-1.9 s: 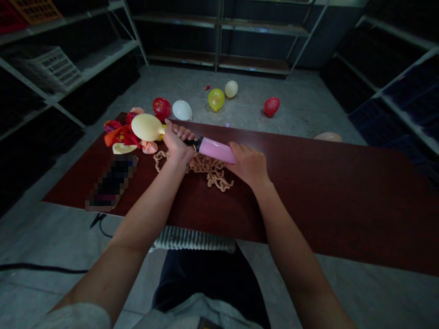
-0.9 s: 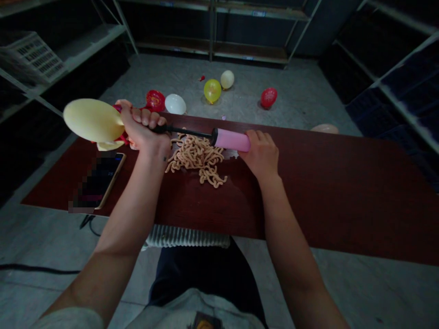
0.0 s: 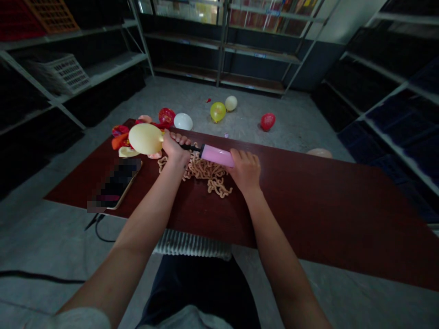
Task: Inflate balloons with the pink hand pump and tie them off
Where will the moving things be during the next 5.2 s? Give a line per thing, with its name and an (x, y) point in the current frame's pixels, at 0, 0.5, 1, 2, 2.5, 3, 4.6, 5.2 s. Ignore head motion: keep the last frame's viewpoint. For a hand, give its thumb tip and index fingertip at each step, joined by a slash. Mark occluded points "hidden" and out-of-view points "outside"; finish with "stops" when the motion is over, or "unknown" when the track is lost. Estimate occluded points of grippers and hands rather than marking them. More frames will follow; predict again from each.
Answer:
pink hand pump: (215, 155) (231, 154) (224, 157) (218, 156) (227, 154) (218, 158) (220, 157) (212, 157)
pale yellow balloon: (145, 139) (126, 135) (134, 136) (134, 142) (133, 139) (133, 136) (124, 135) (143, 135)
left hand: (163, 121)/(173, 140) (154, 119)/(158, 136) (152, 124)/(166, 139) (144, 125)/(163, 138) unknown
right hand: (229, 163)/(231, 153) (249, 160)/(251, 151) (238, 164)/(241, 157) (233, 162)/(237, 155) (246, 160)/(248, 153) (232, 167)/(237, 162) (234, 165)/(239, 158) (226, 166)/(229, 159)

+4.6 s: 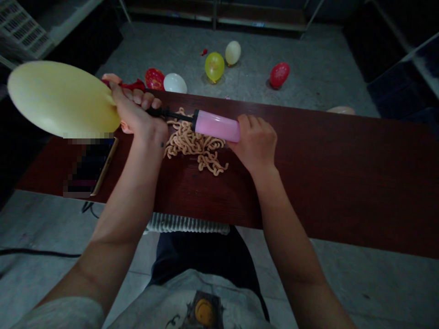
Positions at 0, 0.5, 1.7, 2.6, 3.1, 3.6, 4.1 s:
pink hand pump: (211, 124) (200, 126) (214, 127) (211, 124) (225, 125) (206, 133) (204, 128)
pale yellow balloon: (63, 101) (96, 100) (51, 92) (67, 105) (17, 95) (79, 94) (61, 93)
left hand: (114, 81)/(132, 98) (136, 89)/(143, 104) (107, 79)/(121, 95) (105, 77)/(128, 97) (74, 65)/(105, 92) (137, 79)/(151, 104) (124, 77)/(137, 100)
right hand: (230, 134)/(236, 124) (220, 136)/(224, 126) (229, 139)/(241, 128) (232, 134)/(237, 123) (245, 135)/(252, 125) (221, 147)/(228, 134) (217, 139)/(225, 127)

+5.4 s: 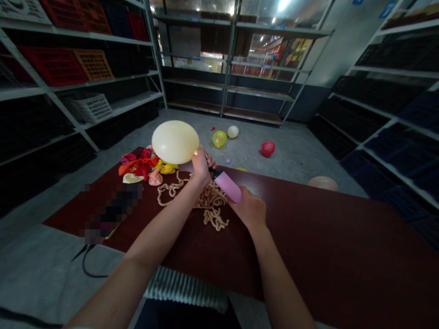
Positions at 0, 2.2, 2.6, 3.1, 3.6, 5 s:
pink hand pump: (226, 185) (218, 192) (225, 191) (240, 183) (228, 188) (231, 188)
pale yellow balloon: (176, 142) (109, 130) (94, 98) (200, 107) (149, 112) (165, 120)
left hand: (203, 145)/(205, 156) (168, 140)/(175, 156) (150, 113)/(164, 138) (231, 128)/(234, 146) (199, 133)/(206, 150) (206, 143)/(212, 161)
right hand: (230, 196)/(238, 193) (222, 203)/(228, 190) (225, 201)/(231, 191) (233, 192)/(241, 190) (224, 197)/(234, 189) (231, 198)/(238, 193)

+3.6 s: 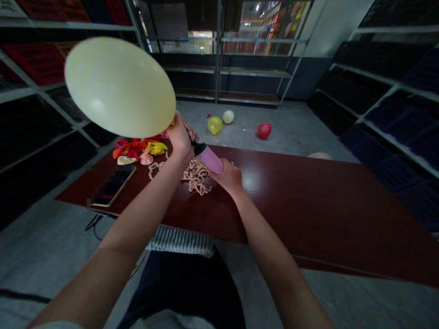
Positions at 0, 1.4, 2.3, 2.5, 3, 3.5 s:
pink hand pump: (209, 159) (213, 160) (200, 167) (201, 166) (212, 163) (201, 167)
pale yellow balloon: (120, 88) (139, 97) (71, 133) (85, 123) (148, 128) (97, 136)
left hand: (174, 108)/(182, 124) (184, 118)/(191, 134) (120, 123)/(129, 133) (128, 118)/(134, 128) (178, 128)/(184, 139) (142, 127)/(152, 141)

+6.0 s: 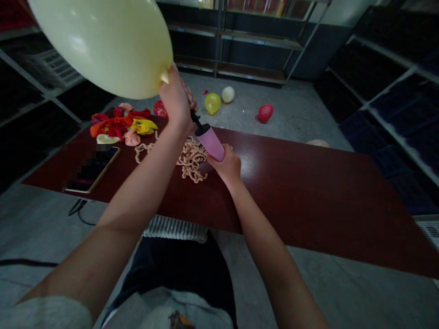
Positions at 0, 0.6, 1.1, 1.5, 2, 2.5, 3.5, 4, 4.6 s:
pink hand pump: (210, 142) (197, 147) (190, 151) (203, 141) (200, 145) (189, 154) (215, 143) (201, 152) (206, 164)
pale yellow balloon: hidden (78, 87) (60, 60) (35, 23) (91, 40) (2, 94) (117, 40) (87, 133) (13, 117)
right hand: (207, 155)/(217, 150) (200, 159)/(209, 149) (197, 164)/(203, 151) (204, 156)/(214, 149) (201, 157)/(211, 149) (196, 167)/(204, 153) (210, 154)/(222, 142) (219, 149)/(218, 149) (242, 162)/(236, 162)

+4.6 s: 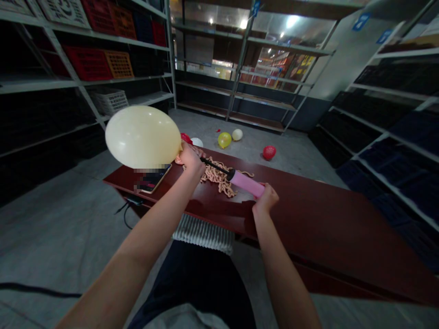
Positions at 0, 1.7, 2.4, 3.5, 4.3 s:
pale yellow balloon: (143, 137) (138, 129) (169, 119) (137, 140) (179, 120)
left hand: (187, 137)/(191, 151) (186, 139)/(187, 146) (200, 127)/(206, 139) (185, 140)/(189, 150) (208, 131)/(213, 142)
right hand: (266, 184)/(260, 184) (268, 184)/(256, 184) (265, 183)/(255, 183) (262, 182)/(250, 182) (266, 185)/(258, 183)

